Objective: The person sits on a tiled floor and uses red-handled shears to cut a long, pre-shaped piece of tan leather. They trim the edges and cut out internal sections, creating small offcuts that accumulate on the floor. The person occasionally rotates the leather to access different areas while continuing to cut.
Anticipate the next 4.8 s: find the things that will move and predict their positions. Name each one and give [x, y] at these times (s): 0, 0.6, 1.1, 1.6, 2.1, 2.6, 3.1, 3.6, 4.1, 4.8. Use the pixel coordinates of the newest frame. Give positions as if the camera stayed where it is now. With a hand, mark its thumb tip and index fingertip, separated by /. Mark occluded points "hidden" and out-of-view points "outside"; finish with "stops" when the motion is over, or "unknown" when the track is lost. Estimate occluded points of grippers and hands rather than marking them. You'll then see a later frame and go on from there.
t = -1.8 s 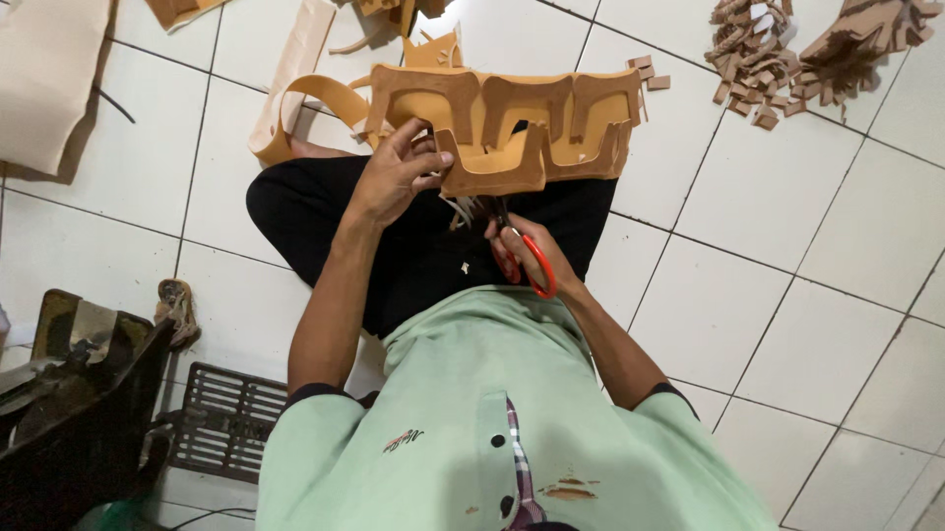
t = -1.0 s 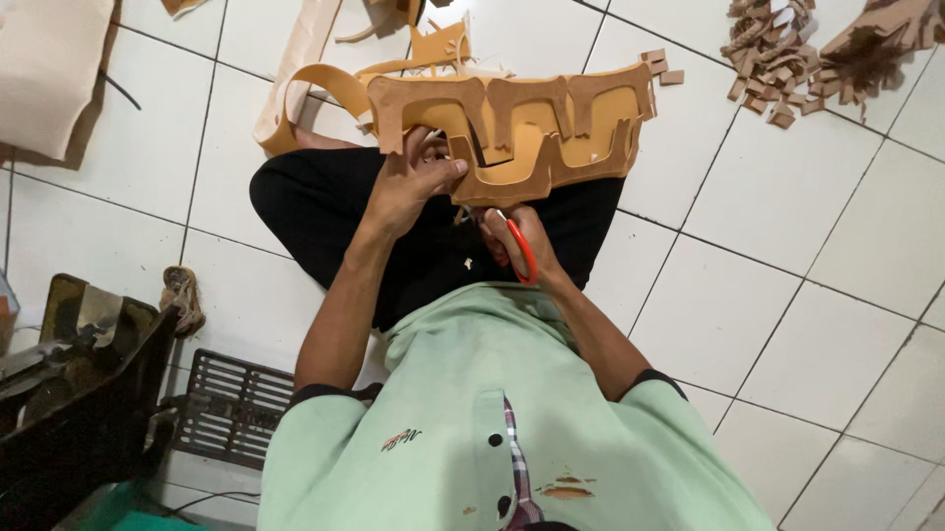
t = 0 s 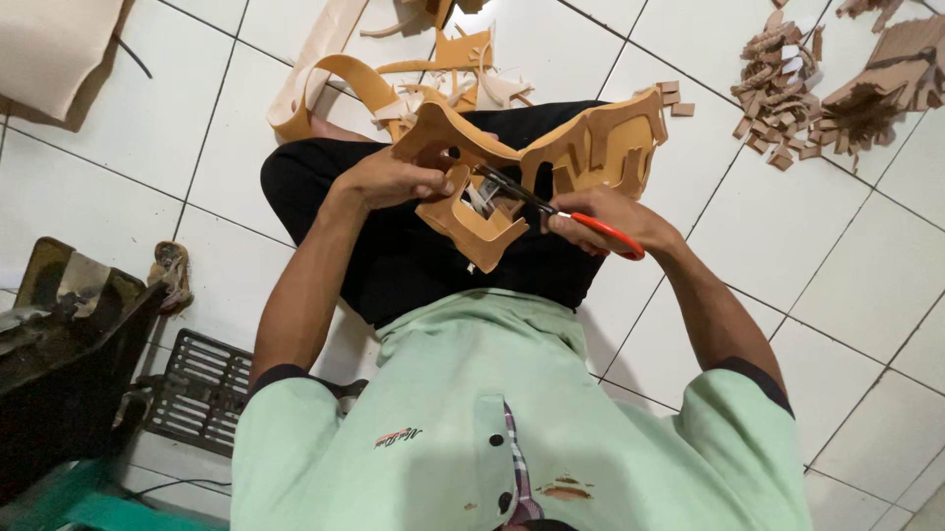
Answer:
red-handled shears: [554, 211] [545, 198] [542, 184] [491, 194] [495, 203] [509, 208] [505, 210] [507, 213] [511, 206] [533, 223]
long tan leather sheet with brown shapes: [529, 159] [525, 157] [571, 121] stops
U-shaped tan leather piece: hidden hidden [387, 125] [395, 107] [394, 115] [406, 113] [439, 138] [454, 153] [456, 175] outside
left hand: [444, 185]/[456, 162] [443, 190]/[480, 125] [410, 171]/[403, 144] [421, 136]/[410, 125] [427, 139]/[410, 118] [439, 152]/[430, 129] [447, 150]/[444, 128] [437, 128]/[431, 99] [456, 155]/[456, 122] outside
right hand: [549, 218]/[552, 234] [533, 203]/[544, 220] [528, 184]/[529, 200] [484, 193]/[474, 209] [489, 201]/[479, 214] [502, 213]/[489, 216] [491, 211]/[481, 217] [492, 216]/[485, 222] [516, 212]/[493, 223] [535, 226]/[518, 243]

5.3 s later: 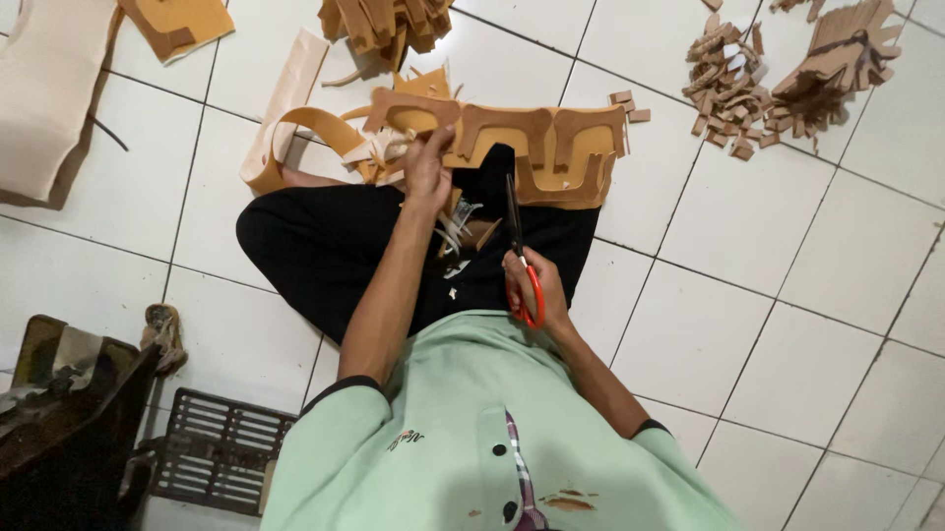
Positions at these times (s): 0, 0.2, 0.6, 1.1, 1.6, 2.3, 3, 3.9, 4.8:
red-handled shears: [518, 251] [500, 264] [492, 244] [494, 231] [493, 234] [513, 255] [502, 249] [520, 239] [573, 236]
long tan leather sheet with brown shapes: [509, 136] [510, 144] [501, 159] [499, 162] [549, 164] [549, 164] [549, 164] [549, 164] [552, 154]
U-shaped tan leather piece: hidden hidden hidden hidden [409, 170] [419, 178] [443, 200] [436, 221] hidden
left hand: [454, 107]/[450, 95] [438, 133]/[434, 127] [447, 164]/[447, 161] [444, 175]/[444, 166] [438, 181]/[435, 166] [449, 211]/[448, 191] [432, 174]/[434, 157] [441, 202]/[442, 168] [528, 166]/[517, 181]
right hand: [508, 256]/[505, 270] [493, 268]/[488, 278] [480, 241]/[469, 241] [486, 226]/[478, 248] [488, 237]/[478, 247] [504, 257]/[502, 275] [497, 255]/[492, 268] [515, 245]/[512, 265] [559, 235]/[551, 230]

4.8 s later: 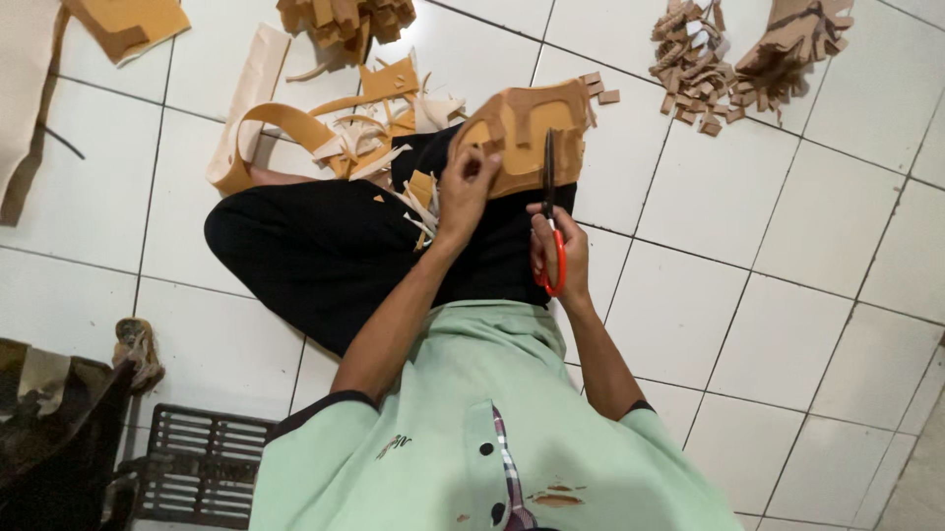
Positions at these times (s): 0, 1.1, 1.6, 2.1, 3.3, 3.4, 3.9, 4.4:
red-handled shears: [551, 217] [504, 241] [514, 229] [541, 226] [540, 218] [536, 221] [571, 214] [505, 237]
long tan leather sheet with brown shapes: [524, 136] [509, 142] [516, 153] [495, 147] [520, 156] [515, 160] [499, 128] [494, 159]
left hand: [500, 148]/[491, 165] [469, 168]/[469, 157] [480, 184]/[475, 171] [469, 180]/[475, 173] [489, 175]/[488, 157] [473, 169]/[479, 154] [472, 133]/[451, 89] [460, 182]/[453, 147]
right hand: [537, 216]/[529, 213] [497, 238]/[484, 243] [508, 225]/[501, 249] [541, 229]/[527, 246] [530, 220]/[523, 237] [526, 223]/[531, 247] [565, 208]/[549, 220] [497, 230]/[481, 237]

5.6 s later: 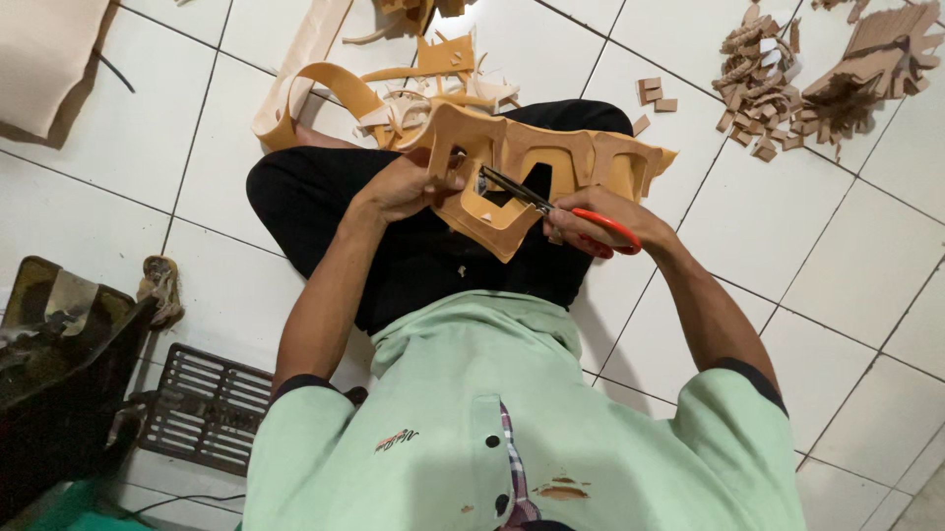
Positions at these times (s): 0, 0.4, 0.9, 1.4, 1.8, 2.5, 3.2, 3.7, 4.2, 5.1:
red-handled shears: [552, 208] [538, 189] [513, 193] [488, 202] [505, 217] [503, 216] [505, 211] [529, 215] [543, 206] [553, 230]
long tan leather sheet with brown shapes: [532, 165] [529, 164] [561, 159] [561, 159] [561, 159] [561, 159] [561, 159] [561, 159] [561, 159] [535, 156]
U-shaped tan leather piece: hidden hidden [381, 119] [385, 125] [402, 134] [438, 159] [446, 186] [461, 189] [447, 111] hidden
left hand: [462, 179]/[460, 170] [457, 196]/[464, 175] [413, 147]/[405, 127] [416, 141]/[410, 127] [437, 171]/[432, 141] [451, 170]/[448, 146] [444, 159]/[450, 131] [473, 163]/[477, 139] [432, 93]/[428, 77] [471, 132]/[464, 116]
right hand: [549, 209]/[556, 237] [535, 195]/[553, 219] [501, 198]/[497, 210] [485, 202]/[477, 223] [497, 226]/[492, 234] [492, 217]/[495, 237] [505, 217]/[487, 225] [530, 219]/[518, 238] [548, 210]/[530, 229] [539, 232]/[538, 238]

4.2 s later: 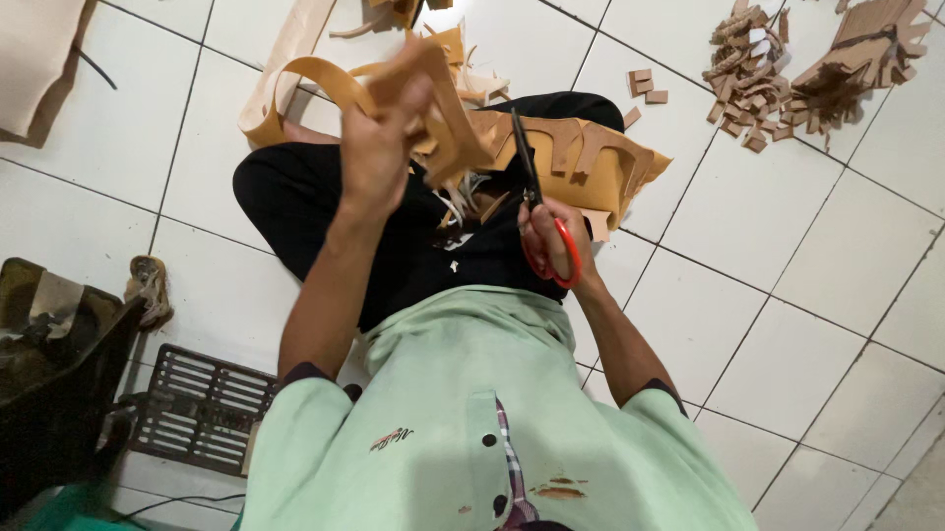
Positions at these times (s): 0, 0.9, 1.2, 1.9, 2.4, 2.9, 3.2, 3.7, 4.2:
red-handled shears: [537, 202] [547, 225] [513, 262] [509, 220] [520, 210] [497, 210] [505, 229] stops
long tan leather sheet with brown shapes: [561, 156] [528, 151] [534, 168] [531, 174] [580, 174] stops
U-shaped tan leather piece: hidden hidden hidden hidden [344, 123] [389, 138] [408, 138] [436, 161] [450, 182]
left hand: [423, 87]/[418, 71] [463, 127]/[456, 111] [474, 155]/[472, 155] [475, 162]/[481, 166] [382, 128]/[382, 119] [422, 157]/[421, 140] [442, 185]/[441, 168] [460, 170]/[458, 152] [436, 147]/[433, 117]
right hand: [542, 205]/[524, 225] [534, 228]/[532, 234] [501, 267]/[496, 267] [502, 223]/[492, 238] [516, 215]/[499, 228] [494, 217]/[484, 233] [500, 235]/[485, 235] [495, 230]/[485, 233] [494, 227]/[487, 234]

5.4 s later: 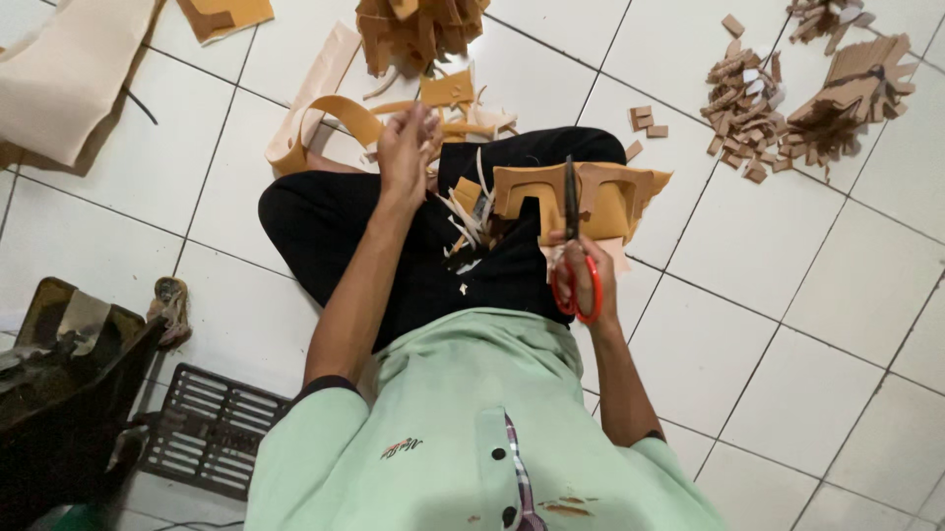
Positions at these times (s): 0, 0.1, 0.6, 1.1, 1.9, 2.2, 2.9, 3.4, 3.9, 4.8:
red-handled shears: [573, 240] [602, 240] [591, 235] [592, 189] [595, 209] [536, 269] [547, 240] [541, 229] [548, 261] [564, 248]
long tan leather sheet with brown shapes: [582, 199] [582, 199] [598, 198] [544, 160] [571, 145] [548, 136] [549, 161] [544, 160] [548, 149] [547, 142]
left hand: [419, 94]/[423, 97] [460, 163]/[468, 170] [562, 192]/[550, 215] [476, 151]/[486, 156] [552, 131]/[544, 125] [512, 145]/[504, 126] [517, 186]/[513, 169] [509, 183]/[509, 167] [502, 173]/[506, 164] [503, 171]/[501, 151]
right hand: [576, 237]/[554, 237] [602, 238]/[581, 230] [597, 226]/[583, 248] [571, 190]/[605, 162] [570, 205]/[597, 193] [532, 267]/[515, 264] [544, 241]/[527, 255] [542, 232]/[522, 250] [556, 263]/[524, 272] [571, 255]/[544, 262]

